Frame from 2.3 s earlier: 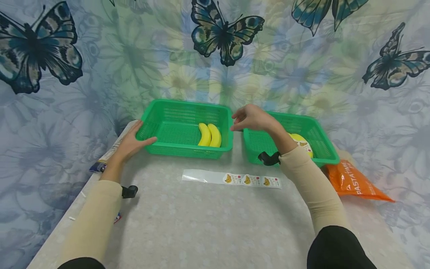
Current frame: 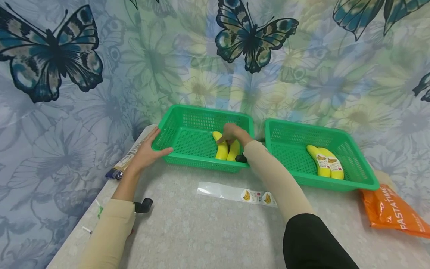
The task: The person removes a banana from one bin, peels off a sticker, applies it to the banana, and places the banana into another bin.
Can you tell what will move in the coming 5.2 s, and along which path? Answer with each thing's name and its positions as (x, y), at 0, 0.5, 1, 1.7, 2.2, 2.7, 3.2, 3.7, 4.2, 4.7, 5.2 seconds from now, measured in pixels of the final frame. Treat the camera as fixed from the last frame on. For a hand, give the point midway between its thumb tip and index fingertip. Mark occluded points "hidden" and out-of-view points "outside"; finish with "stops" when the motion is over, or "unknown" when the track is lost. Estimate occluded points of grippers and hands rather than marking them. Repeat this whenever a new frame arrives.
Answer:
yellow banana: (222, 147) (221, 148) (221, 146) (224, 136) (233, 133) (256, 141) (271, 168) (267, 207) (267, 231) (271, 237) (270, 237)
right hand: (216, 142) (215, 144) (215, 141) (218, 130) (229, 125) (247, 135) (260, 157) (258, 192) (259, 217) (262, 225) (262, 224)

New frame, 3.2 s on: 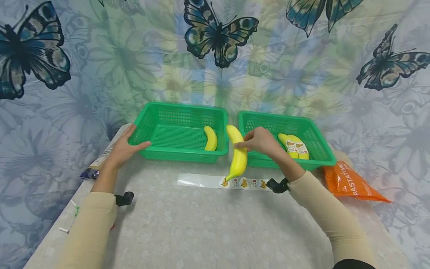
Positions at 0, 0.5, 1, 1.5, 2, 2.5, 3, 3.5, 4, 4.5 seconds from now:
yellow banana: (240, 153) (239, 190) (241, 212) (244, 217) stops
right hand: (232, 145) (232, 179) (234, 202) (237, 208) (237, 208) (237, 208) (236, 207) (237, 207) (236, 189) (223, 179)

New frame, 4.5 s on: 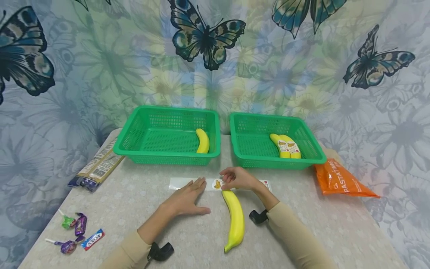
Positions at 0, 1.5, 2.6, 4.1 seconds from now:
white sticker with banana picture: (220, 185) (220, 184) (220, 184) (227, 178)
right hand: (216, 181) (214, 181) (214, 181) (222, 171)

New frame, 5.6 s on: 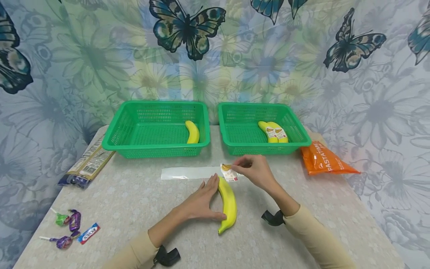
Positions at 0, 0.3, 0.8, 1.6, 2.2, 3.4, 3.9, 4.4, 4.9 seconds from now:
white sticker with banana picture: (229, 173) (230, 179) (229, 195) (229, 199) stops
right hand: (227, 167) (228, 175) (226, 191) (226, 195) stops

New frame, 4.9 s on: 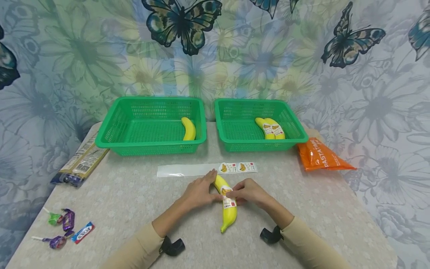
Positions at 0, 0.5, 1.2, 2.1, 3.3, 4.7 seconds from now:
yellow banana: (229, 202) (231, 201) (233, 200) (232, 201) (255, 148) (254, 120)
white sticker with banana picture: (228, 197) (230, 197) (232, 196) (231, 196) (255, 145) (254, 119)
left hand: (215, 182) (218, 161) (226, 126) stops
right hand: (223, 195) (225, 194) (226, 195) (225, 195) (248, 144) (249, 118)

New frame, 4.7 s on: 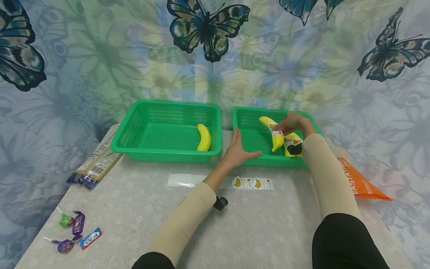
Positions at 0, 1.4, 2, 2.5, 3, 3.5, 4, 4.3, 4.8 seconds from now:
yellow banana: (276, 132) (275, 140) (275, 145) stops
white sticker with banana picture: (276, 131) (278, 142) stops
left hand: (244, 139) (243, 139) (244, 139) (244, 137) (208, 130) (150, 132) (124, 133) stops
right hand: (270, 129) (274, 136) (274, 133) (268, 133) (256, 133) (235, 134) (221, 137) (216, 137) (210, 138)

